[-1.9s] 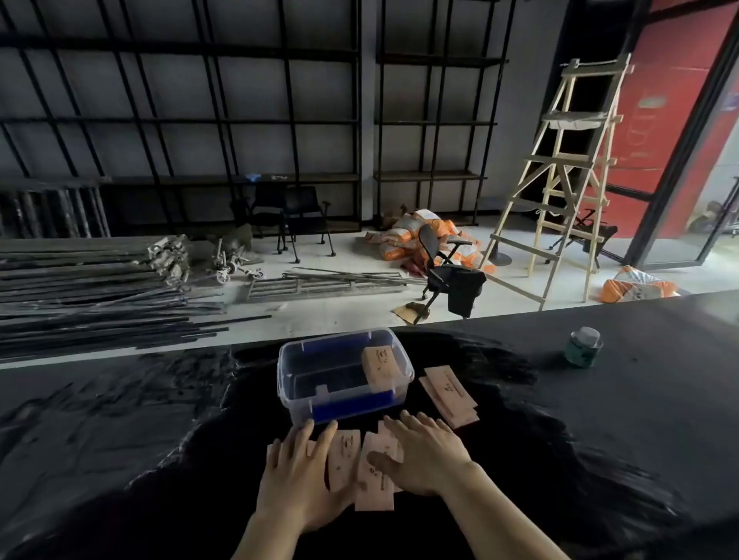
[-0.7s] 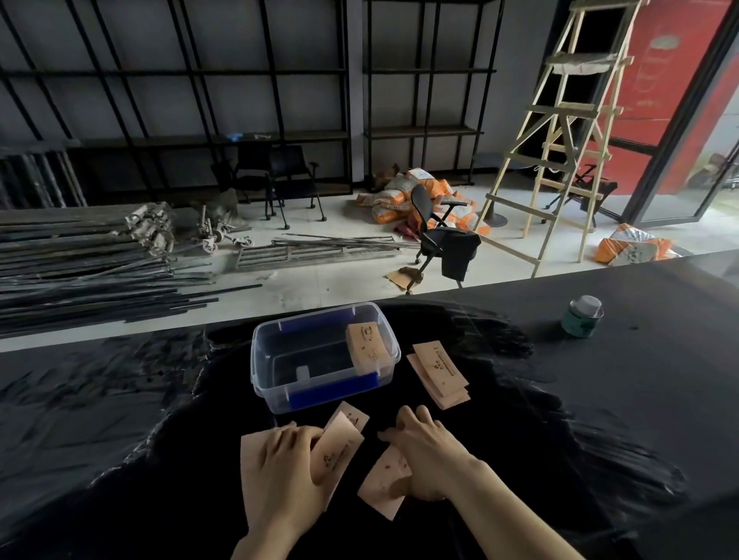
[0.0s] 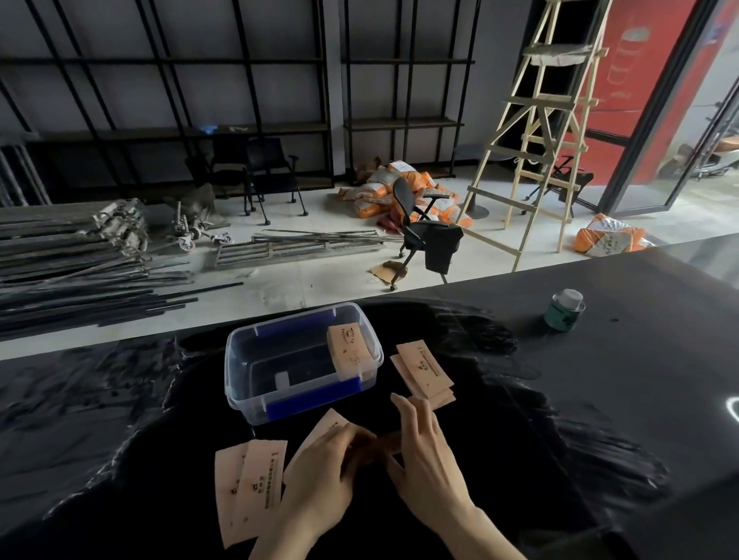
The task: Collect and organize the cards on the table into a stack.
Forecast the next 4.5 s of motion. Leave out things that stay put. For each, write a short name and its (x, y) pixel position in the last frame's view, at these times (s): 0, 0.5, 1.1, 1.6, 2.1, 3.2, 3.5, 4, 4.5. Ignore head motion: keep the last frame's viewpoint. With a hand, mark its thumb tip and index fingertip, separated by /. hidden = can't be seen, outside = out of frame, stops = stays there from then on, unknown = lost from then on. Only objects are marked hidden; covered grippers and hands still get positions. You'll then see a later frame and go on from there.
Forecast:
stack of tan cards: (381, 446) (355, 458) (353, 448) (335, 451) (310, 464) (291, 463) (302, 455) (348, 416) (423, 372)
left hand: (366, 463)/(381, 437) (329, 422)/(321, 397) (329, 422)/(343, 408) (291, 432)/(288, 416) (277, 457)/(280, 421) (250, 459)/(273, 437) (304, 468)/(304, 431) (335, 438)/(330, 417) (420, 380)/(412, 378)
right hand: (383, 456)/(391, 396) (367, 463)/(364, 424) (369, 448)/(373, 383) (350, 457)/(347, 420) (328, 474)/(325, 443) (313, 467)/(308, 411) (313, 475)/(306, 435) (342, 439)/(353, 417) (434, 376)/(431, 360)

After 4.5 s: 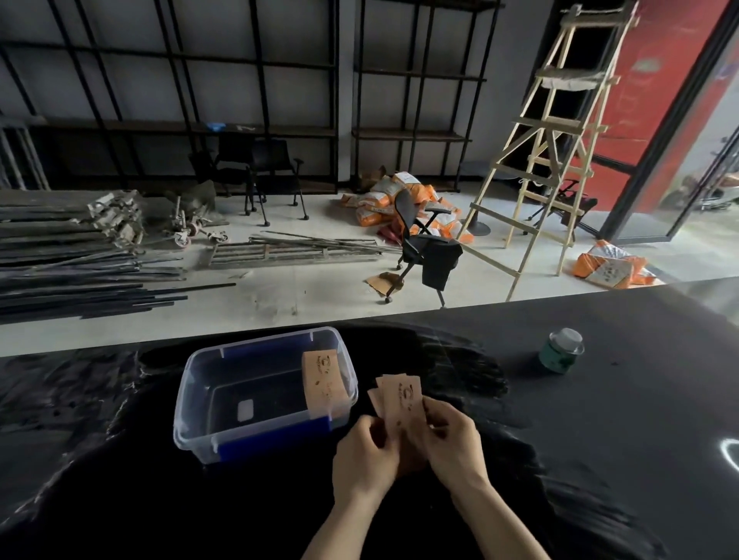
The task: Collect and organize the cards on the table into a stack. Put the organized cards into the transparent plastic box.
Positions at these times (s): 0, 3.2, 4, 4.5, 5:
stack of tan cards: (401, 416) (265, 498) (251, 516) (252, 507) (254, 510)
left hand: (397, 426)/(388, 422) (259, 512)/(266, 487) (245, 500)/(235, 467) (206, 487)/(226, 480) (232, 480)/(233, 457)
right hand: (413, 420)/(412, 402) (313, 431)/(276, 444) (290, 466)/(278, 481) stops

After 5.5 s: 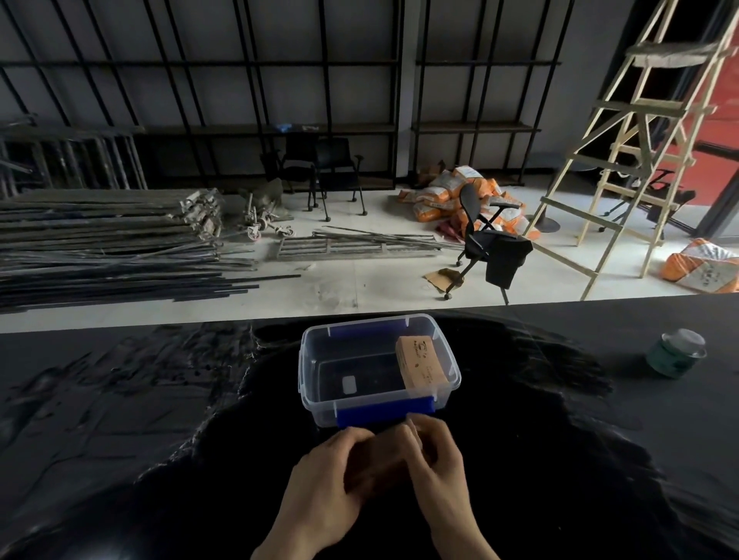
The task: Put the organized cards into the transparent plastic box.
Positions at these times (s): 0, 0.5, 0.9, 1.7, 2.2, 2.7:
stack of tan cards: (382, 456) (375, 422) (322, 393) (366, 374) (387, 399) (391, 404)
clear plastic box with blue latches: (379, 369) (379, 369) (379, 368) (379, 398) stops
left hand: (379, 477)/(380, 430) (376, 426)/(369, 409) (318, 386)/(313, 379) (367, 365)/(359, 364) (387, 393)/(362, 388) (396, 386)/(377, 397)
right hand: (395, 423)/(403, 416) (380, 413)/(388, 386) (369, 407)/(369, 370) (473, 382)/(484, 350) (478, 415)/(492, 382) (475, 418)/(491, 385)

